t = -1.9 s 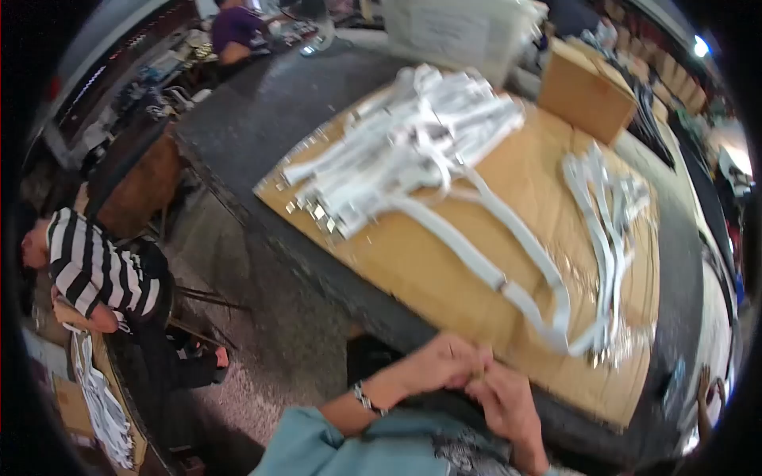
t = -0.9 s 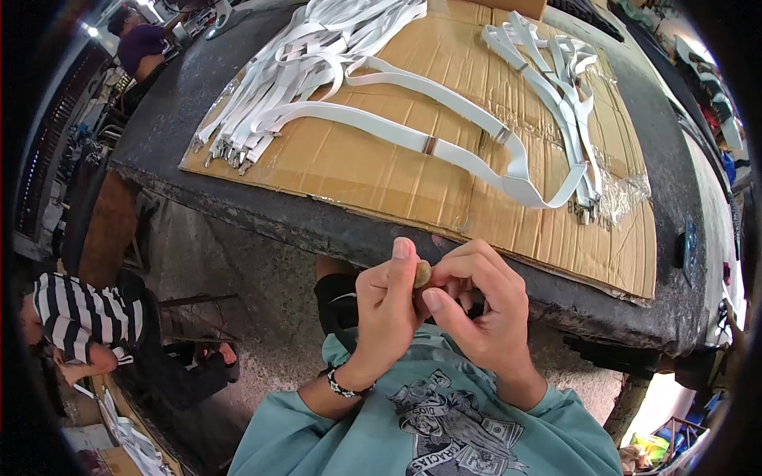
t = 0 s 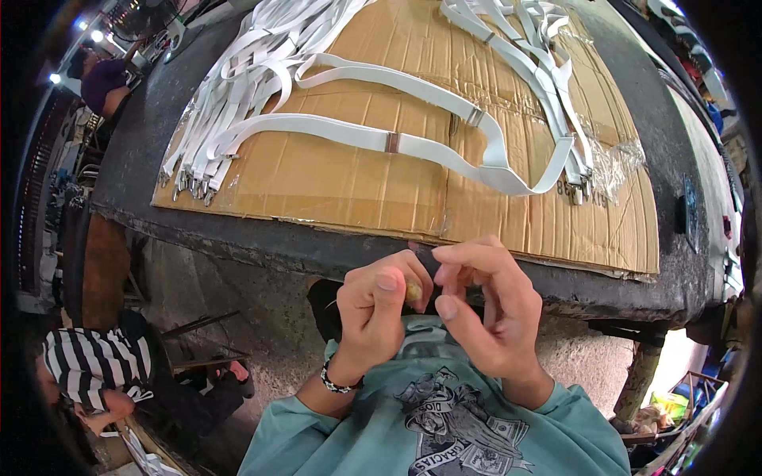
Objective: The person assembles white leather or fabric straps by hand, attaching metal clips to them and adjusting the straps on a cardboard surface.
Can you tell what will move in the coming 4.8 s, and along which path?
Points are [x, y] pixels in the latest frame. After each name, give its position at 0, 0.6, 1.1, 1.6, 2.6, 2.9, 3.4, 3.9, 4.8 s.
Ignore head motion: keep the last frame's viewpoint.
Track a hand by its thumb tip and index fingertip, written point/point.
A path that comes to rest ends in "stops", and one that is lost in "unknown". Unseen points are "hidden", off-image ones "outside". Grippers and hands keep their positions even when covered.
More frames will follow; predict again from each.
small brownish rubber lump: [413, 292] [458, 290] [456, 296] [462, 294] [409, 311] [414, 310] [422, 310] [426, 304] [429, 303]
left hand: [387, 274]/[418, 299] [453, 299]/[455, 286] [454, 302]/[459, 291] [461, 301]/[462, 301] [390, 312]/[413, 325] [402, 313]/[417, 321] [414, 315]/[414, 313] [422, 311]/[435, 297] [424, 309]/[438, 281]
right hand: [438, 291]/[440, 272] [476, 278]/[474, 282] [489, 278]/[491, 275] [500, 256]/[486, 291] [437, 316]/[436, 312] [434, 322]/[431, 308] [439, 315]/[437, 303] [463, 303]/[467, 303] [450, 308]/[450, 297]

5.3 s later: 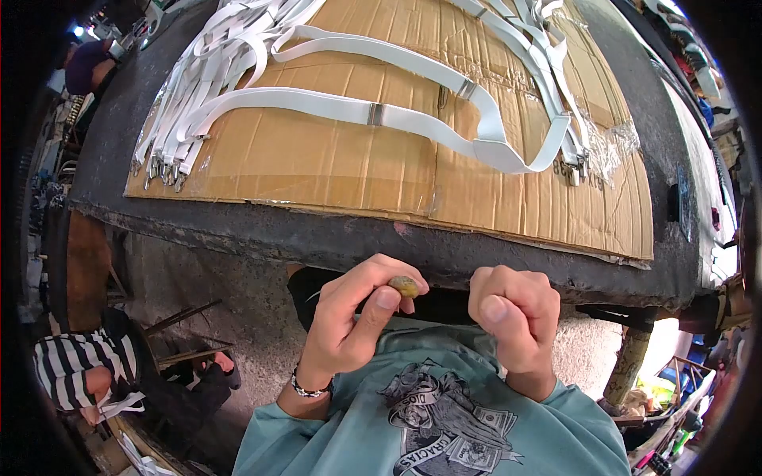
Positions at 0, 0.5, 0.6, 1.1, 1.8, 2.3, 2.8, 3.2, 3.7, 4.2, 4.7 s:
small brownish rubber lump: [405, 287] [420, 297] [420, 301] [413, 301] [393, 299] [417, 299] [423, 296] [442, 285] [581, 210] [574, 227] [569, 207]
left hand: [395, 290]/[413, 285] [414, 304]/[411, 309] [408, 303]/[410, 313] [396, 297]/[414, 310] [372, 297]/[401, 302] [415, 313]/[411, 276] [412, 304]/[420, 277] [422, 292]/[437, 270] [377, 197]/[379, 161] [348, 168]/[343, 147] [353, 165]/[352, 151]
right hand: [471, 308]/[484, 316] [417, 308]/[429, 307] [422, 307]/[428, 310] [447, 310]/[461, 319] [432, 297]/[441, 310] [450, 279]/[441, 285] [434, 297]/[430, 291] [443, 296]/[450, 276] [581, 216]/[588, 201] [581, 231]/[580, 221] [576, 214]/[578, 205]

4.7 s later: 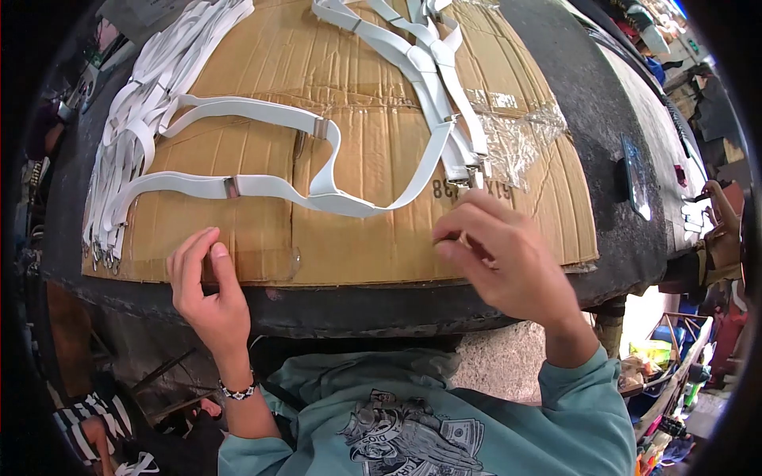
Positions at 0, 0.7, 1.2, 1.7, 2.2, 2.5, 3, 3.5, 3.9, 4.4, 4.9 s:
small brownish rubber lump: [441, 243] [514, 227] [536, 211] hidden hidden hidden hidden hidden hidden hidden hidden
left hand: [215, 246]/[213, 232] [201, 245]/[207, 238] [198, 255]/[206, 256] [225, 139]/[245, 152] [285, 359]/[268, 339] [274, 405]/[287, 386] [321, 236]/[352, 157] [200, 381]/[192, 353] [246, 325]/[252, 315] [289, 324]/[292, 312] [301, 242]/[321, 153]
right hand: [452, 249]/[453, 237] [528, 213]/[507, 204] [549, 193]/[517, 197] [534, 131]/[522, 140] [524, 141]/[543, 171] [556, 131]/[550, 144] [567, 255]/[570, 242] [461, 360]/[461, 356] [468, 322]/[471, 316] [466, 332]/[465, 331] [471, 324]/[471, 317]

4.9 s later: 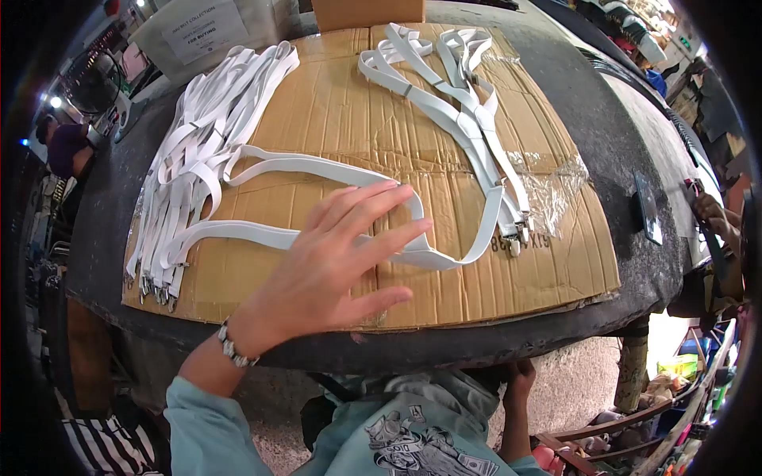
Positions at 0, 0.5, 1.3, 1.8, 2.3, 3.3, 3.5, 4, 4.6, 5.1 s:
small brownish rubber lump: hidden hidden [486, 328] [457, 290] [455, 300] [457, 315] [459, 305] [425, 328] [448, 313] [435, 311]
white suspenders with metal clips: [419, 255] [435, 251] [414, 290] [421, 280] [432, 290] [422, 310] stops
left hand: [408, 293]/[427, 224] [420, 267]/[441, 243] [421, 296]/[407, 285] [421, 291]/[425, 267] [425, 305]/[407, 287] [428, 326]/[401, 302] [421, 315]/[396, 301] [408, 321]/[395, 305] [402, 316]/[392, 301] [401, 320]/[393, 302]
right hand: [511, 358]/[511, 352] [530, 378]/[524, 380] [483, 337]/[487, 315] [453, 294]/[452, 280] [455, 302]/[450, 290] [461, 318]/[454, 307] [458, 308]/[457, 289] [422, 339]/[427, 312] [446, 322]/[449, 306] [434, 314]/[433, 296]

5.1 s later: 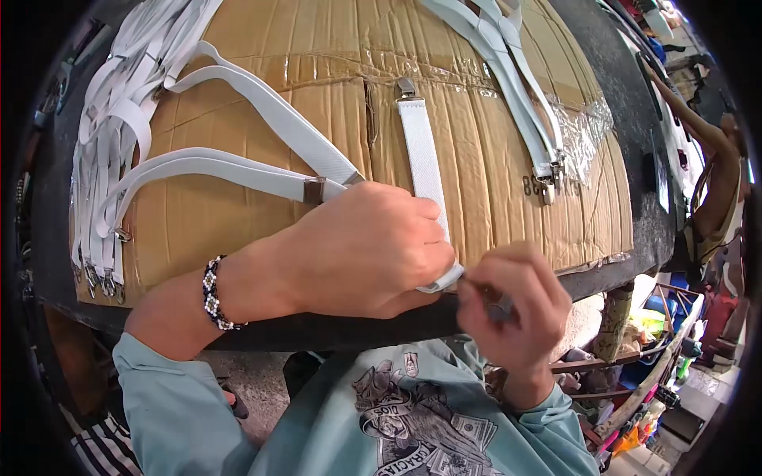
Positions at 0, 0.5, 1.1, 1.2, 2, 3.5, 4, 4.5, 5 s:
small brownish rubber lump: [472, 283] [474, 272] [481, 276] [465, 297] [489, 270] [480, 277] [458, 287] [464, 282] [473, 278]
left hand: [417, 289]/[409, 268] [414, 295]/[406, 267] [411, 291]/[412, 265] [415, 292]/[413, 266] [423, 290]/[406, 263] [419, 278]/[417, 260] [426, 282]/[413, 259] stops
right hand: [465, 284]/[473, 266] [470, 275]/[480, 259] [473, 282]/[483, 265] [461, 290]/[474, 279] [481, 272]/[490, 257] [476, 281]/[489, 266] [472, 280]/[480, 271] [466, 276]/[471, 267] [466, 274]/[475, 265]

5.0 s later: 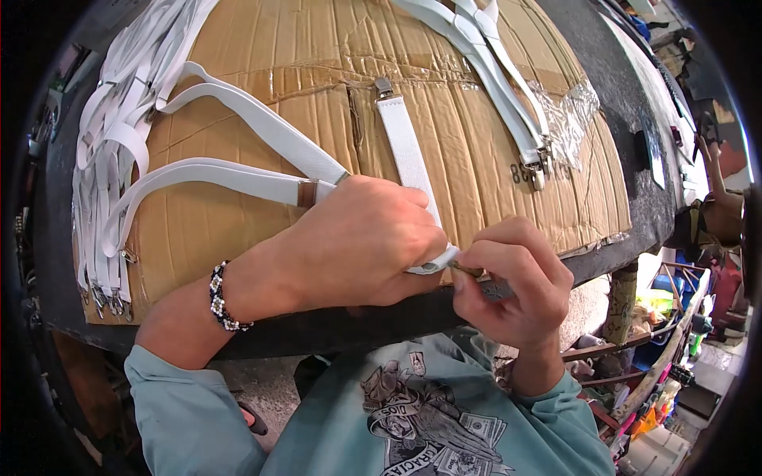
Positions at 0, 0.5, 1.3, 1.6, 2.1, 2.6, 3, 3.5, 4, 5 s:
small brownish rubber lump: [466, 268] [486, 248] [524, 214] [519, 214] [501, 219] [471, 273] [465, 277] [462, 270] [475, 258] [466, 265]
white suspenders with metal clips: [438, 259] [437, 260] [459, 232] [468, 277] [459, 266] [452, 257] [452, 257] [448, 251] stops
left hand: [424, 278]/[402, 255] [425, 271]/[403, 256] [462, 278]/[503, 234] [463, 283]/[516, 233] [437, 262]/[466, 232] [422, 269]/[454, 225] [424, 267]/[452, 227] [421, 263]/[450, 219] [424, 257]/[455, 217] [424, 263]/[449, 220]
right hand: [458, 265]/[465, 254] [478, 253]/[491, 242] [537, 219]/[530, 200] [534, 218]/[525, 197] [509, 224]/[505, 204] [457, 277]/[478, 259] [459, 279]/[472, 261] [455, 269]/[468, 253] [464, 265]/[481, 249] [462, 270]/[478, 250]

